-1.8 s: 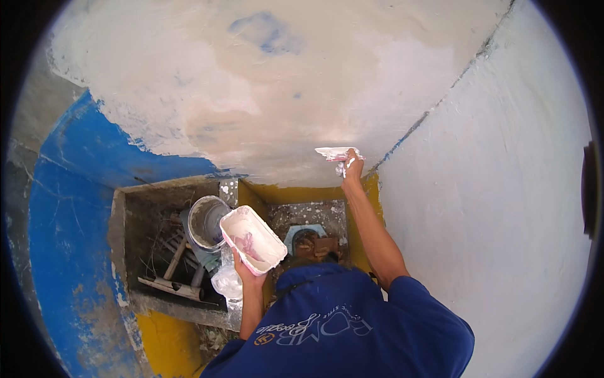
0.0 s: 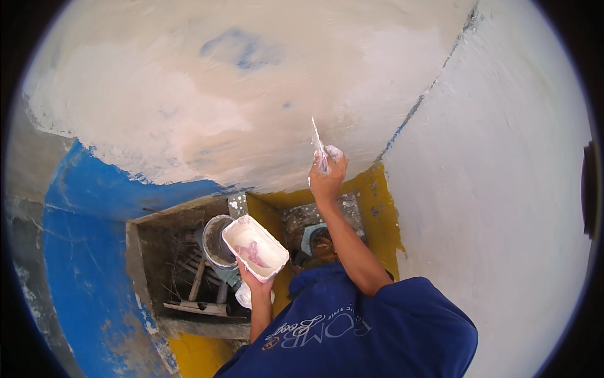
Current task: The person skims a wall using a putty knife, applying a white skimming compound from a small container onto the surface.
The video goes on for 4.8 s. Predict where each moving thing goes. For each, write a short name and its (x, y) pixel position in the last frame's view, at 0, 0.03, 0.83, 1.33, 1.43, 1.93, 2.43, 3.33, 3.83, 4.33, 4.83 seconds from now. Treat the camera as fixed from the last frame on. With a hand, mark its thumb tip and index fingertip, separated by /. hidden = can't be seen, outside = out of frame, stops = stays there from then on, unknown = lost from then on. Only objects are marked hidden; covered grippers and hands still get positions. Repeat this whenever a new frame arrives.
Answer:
wide putty knife with red grip: (318, 142) (329, 141) (313, 149) (334, 147) (357, 140) (371, 134) (330, 127) (352, 137) (373, 127) (358, 120) (376, 127)
right hand: (321, 153)/(327, 144) (323, 156)/(329, 146) (314, 162)/(320, 155) (328, 158)/(330, 151) (343, 153)/(347, 147) (362, 145)/(366, 137) (317, 141)/(323, 134) (340, 147)/(347, 140) (362, 140)/(366, 134) (346, 134)/(352, 127) (370, 140)/(374, 132)

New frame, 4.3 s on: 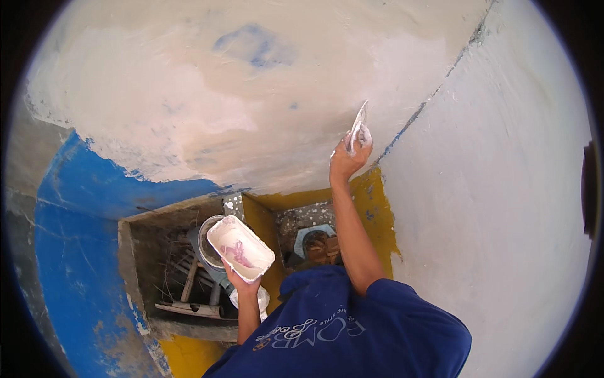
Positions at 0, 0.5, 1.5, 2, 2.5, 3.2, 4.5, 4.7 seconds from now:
wide putty knife with red grip: (359, 124) (375, 131) (352, 149) (372, 147) (352, 140) (341, 152) (338, 151) (336, 156)
left hand: (222, 257)/(234, 239) (227, 252)/(237, 238) (222, 264)/(228, 247) (233, 264)/(228, 251) (228, 266)/(230, 250) (226, 267)/(235, 251) (232, 266)/(232, 250) (224, 268)/(232, 250)
right hand: (346, 138)/(352, 131) (369, 144)/(373, 137) (344, 158)/(349, 154) (367, 157)/(372, 152) (340, 150)/(347, 145) (341, 162)/(345, 156) (335, 163)/(340, 159) (333, 166)/(337, 161)

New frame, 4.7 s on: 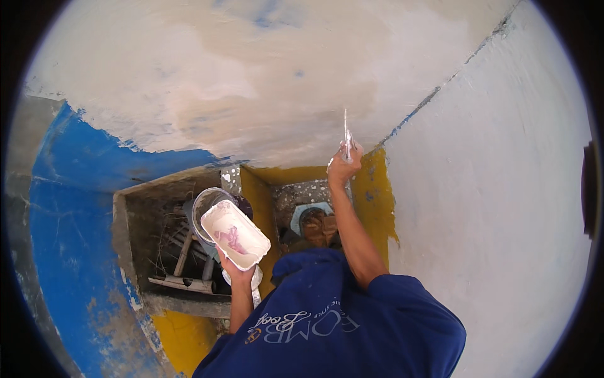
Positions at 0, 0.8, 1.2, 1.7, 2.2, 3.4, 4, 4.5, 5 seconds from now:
wide putty knife with red grip: (346, 132) (316, 129) (348, 123) (365, 125) (343, 126) (378, 104) (396, 87) (400, 76) (388, 87)
left hand: (216, 244)/(226, 225) (219, 246)/(222, 231) (223, 243)/(226, 227) (230, 250)/(227, 236) (218, 250)/(224, 232) (220, 244)/(226, 227) stops
right hand: (342, 143)/(347, 138) (312, 142)/(317, 138) (340, 135)/(344, 133) (358, 134)/(362, 132) (340, 139)/(343, 133) (372, 124)/(374, 114) (388, 113)/(390, 97) (388, 107)/(389, 87) (379, 116)/(379, 96)

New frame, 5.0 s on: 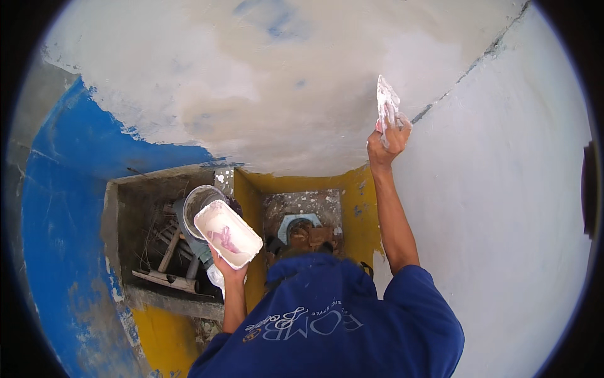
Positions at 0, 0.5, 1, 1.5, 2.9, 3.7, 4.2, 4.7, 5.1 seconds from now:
wide putty knife with red grip: (387, 104) (401, 93) (399, 72) (420, 48) (346, 7) (341, 16) (334, 116) (354, 75) outside
left hand: (208, 244)/(216, 228) (213, 239)/(220, 224) (211, 242)/(222, 226) (212, 239)/(223, 223) (214, 237)/(226, 221) (213, 238)/(226, 223) (215, 238)/(228, 222) (214, 238)/(225, 223) (214, 236)/(226, 217)
right hand: (376, 131)/(377, 112) (394, 121)/(398, 98) (396, 101)/(398, 77) (401, 73)/(409, 48) (355, 42)/(327, 14) (362, 46)/(328, 21) (343, 133)/(325, 119) (360, 105)/(340, 85) outside

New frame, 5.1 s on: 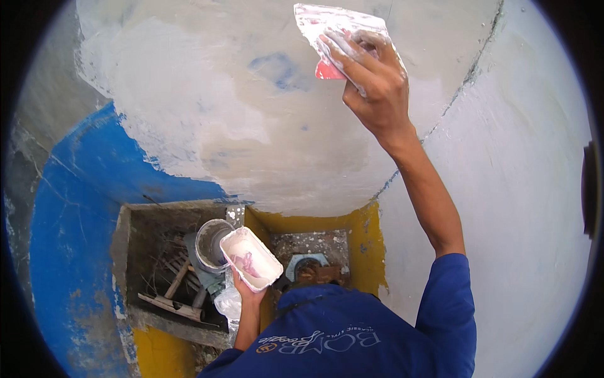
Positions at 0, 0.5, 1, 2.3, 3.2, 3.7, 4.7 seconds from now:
wide putty knife with red grip: (340, 39) (339, 76) (370, 99) (333, 151) (347, 130) (356, 130) (350, 122)
right hand: (355, 72)/(327, 48) (350, 107)/(322, 84) (372, 130)/(354, 108) (336, 172)/(324, 156) (341, 160)/(328, 141) (358, 152)/(346, 143) (352, 145)/(338, 134)

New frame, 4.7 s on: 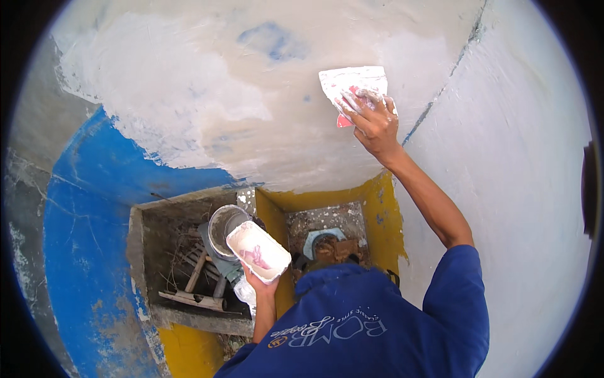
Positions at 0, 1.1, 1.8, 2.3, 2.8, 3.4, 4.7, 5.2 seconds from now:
wide putty knife with red grip: (353, 91) (359, 78) (380, 23) (386, 46) (368, 92) (356, 95) (346, 163) (341, 154)
right hand: (357, 115)/(341, 105) (366, 112)/(348, 88) (386, 58)/(362, 30) (387, 91)/(370, 62) (368, 124)/(355, 101) (352, 130)/(339, 111) (353, 165)/(356, 164) (345, 152)/(346, 151)

